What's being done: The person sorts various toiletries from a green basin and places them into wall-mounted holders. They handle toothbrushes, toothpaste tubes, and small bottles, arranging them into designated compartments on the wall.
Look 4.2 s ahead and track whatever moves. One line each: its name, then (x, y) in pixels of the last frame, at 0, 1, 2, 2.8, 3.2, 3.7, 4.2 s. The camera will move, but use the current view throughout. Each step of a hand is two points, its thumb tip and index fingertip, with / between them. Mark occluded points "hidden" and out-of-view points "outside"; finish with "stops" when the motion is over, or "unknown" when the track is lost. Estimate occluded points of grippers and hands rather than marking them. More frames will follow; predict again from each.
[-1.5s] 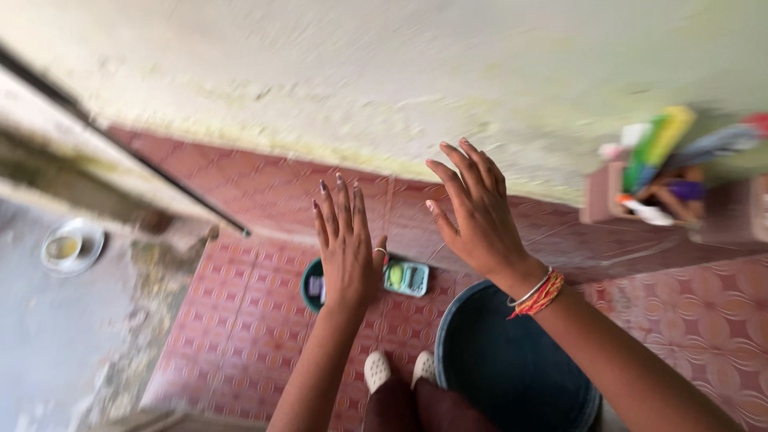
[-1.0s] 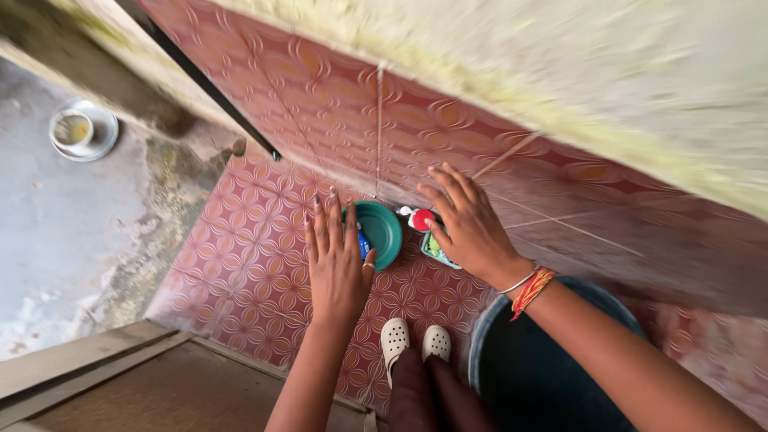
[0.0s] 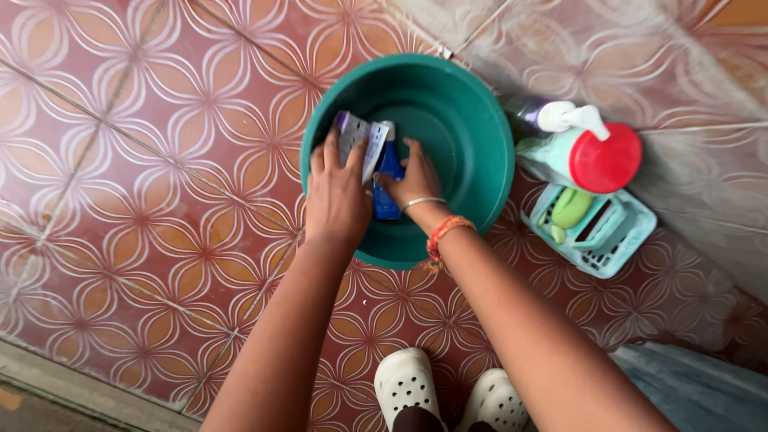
blue bottle with white cap: (386, 180) (508, 98) (496, 101) (485, 87) (485, 87) (485, 87) hidden
purple and white air freshener box: (350, 132) (350, 132) (350, 132) (350, 132) (337, 141) (359, 131) outside
white tube with green and blue logo: (376, 146) (376, 146) (377, 148) (397, 138) (391, 151) (410, 125) hidden
left hand: (365, 189)/(363, 133) (377, 206)/(374, 155) (368, 194)/(364, 151) (339, 148)/(289, 102) (326, 155)/(309, 137) (349, 140)/(332, 122) unknown
right hand: (378, 179)/(405, 144) (503, 88)/(541, 81) (501, 104)/(539, 84) (394, 134)/(391, 120) (384, 151)/(381, 138) (393, 125)/(396, 102) unknown

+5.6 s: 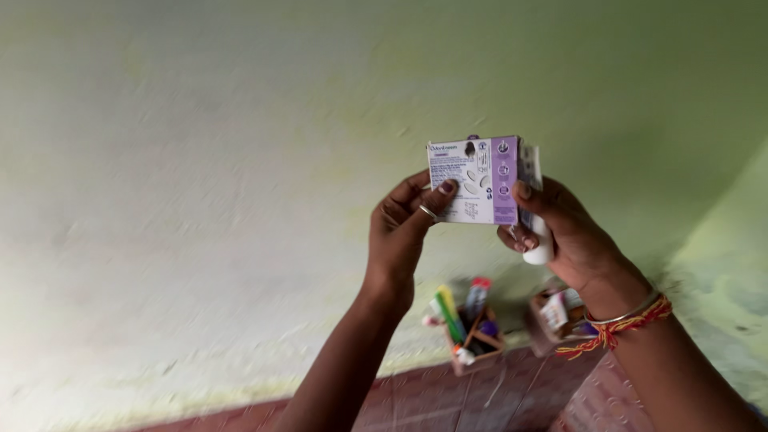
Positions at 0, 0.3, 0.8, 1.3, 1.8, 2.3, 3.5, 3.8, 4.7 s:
purple and white air freshener box: (474, 181) (525, 64) outside outside outside outside outside outside hidden
white tube with green and blue logo: (535, 216) (560, 146) outside outside outside outside outside outside (575, 245)
left hand: (448, 189)/(451, 172) (491, 63)/(503, 45) outside outside outside outside outside outside (540, 266)/(533, 245)
right hand: (519, 190)/(514, 210) (584, 86)/(523, 104) outside outside outside outside outside outside (586, 242)/(585, 238)

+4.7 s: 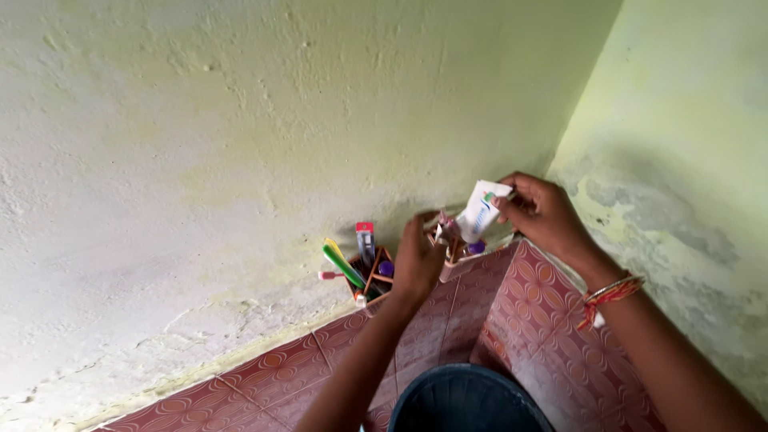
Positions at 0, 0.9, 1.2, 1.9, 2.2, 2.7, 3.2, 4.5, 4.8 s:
white tube with green and blue logo: (482, 209) (457, 244) (451, 243) (450, 244) (449, 245) (448, 248) hidden hidden hidden
left hand: (445, 241)/(437, 211) (445, 274)/(429, 242) (442, 279)/(430, 249) (436, 280)/(426, 254) (438, 276)/(428, 254) (441, 279)/(425, 251) (439, 276)/(427, 248) (436, 283)/(421, 235) (436, 281)/(420, 236)
right hand: (495, 205)/(493, 198) (463, 236)/(452, 236) (455, 238)/(446, 243) (455, 244)/(452, 250) (445, 250)/(440, 249) (454, 244)/(450, 249) (450, 265)/(436, 242) (444, 275)/(432, 245) (447, 272)/(438, 252)

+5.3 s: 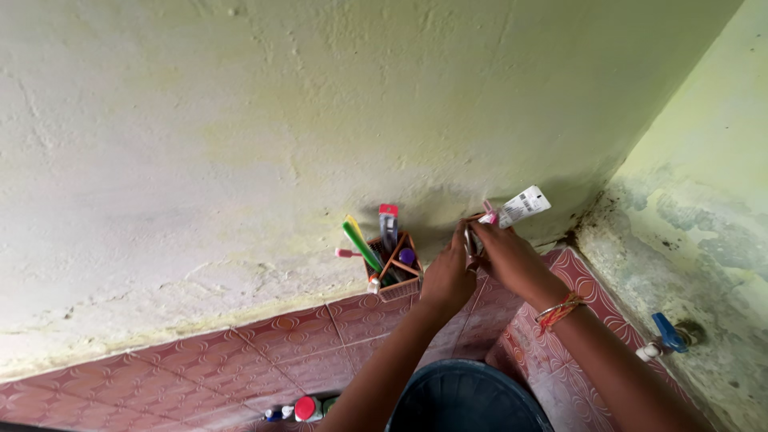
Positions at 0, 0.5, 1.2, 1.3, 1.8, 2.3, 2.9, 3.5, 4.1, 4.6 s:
left hand: (469, 273)/(457, 221) (452, 258)/(435, 209) (369, 257)/(362, 264) (369, 256)/(361, 264) (366, 256)/(361, 257) (368, 256)/(364, 259) (372, 266)/(357, 264) (458, 261)/(459, 235) (452, 258)/(451, 219) (453, 255)/(456, 223)
right hand: (478, 259)/(468, 221) (459, 232)/(453, 195) (397, 208)/(403, 193) (399, 209)/(405, 197) (403, 214)/(404, 200) (404, 212)/(403, 198) (453, 222)/(451, 193) (497, 255)/(490, 245) (527, 188)/(538, 167) (515, 206)/(527, 190)

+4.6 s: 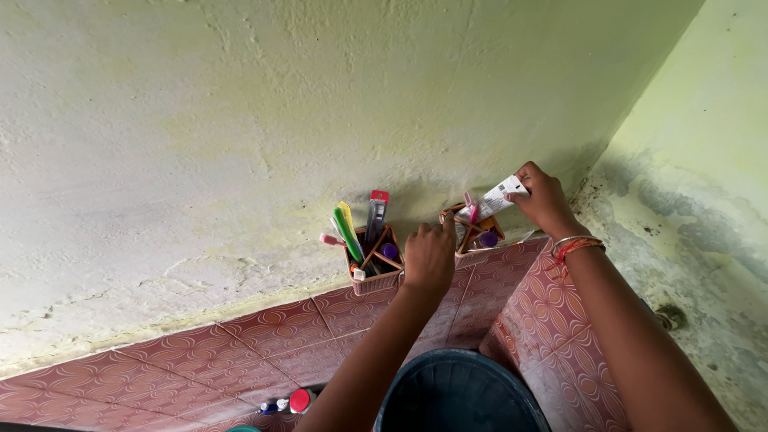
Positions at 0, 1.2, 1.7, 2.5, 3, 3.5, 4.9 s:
left hand: (443, 246)/(445, 213) (445, 244)/(442, 231) (436, 244)/(437, 215) (391, 275)/(336, 220) (353, 312)/(310, 239) (349, 320)/(313, 237) (349, 323)/(315, 240)
right hand: (506, 197)/(519, 180) (507, 253)/(500, 230) (477, 246)/(475, 235) (432, 274)/(456, 213) (421, 308)/(436, 228) (425, 303)/(444, 229) (422, 310)/(438, 224)

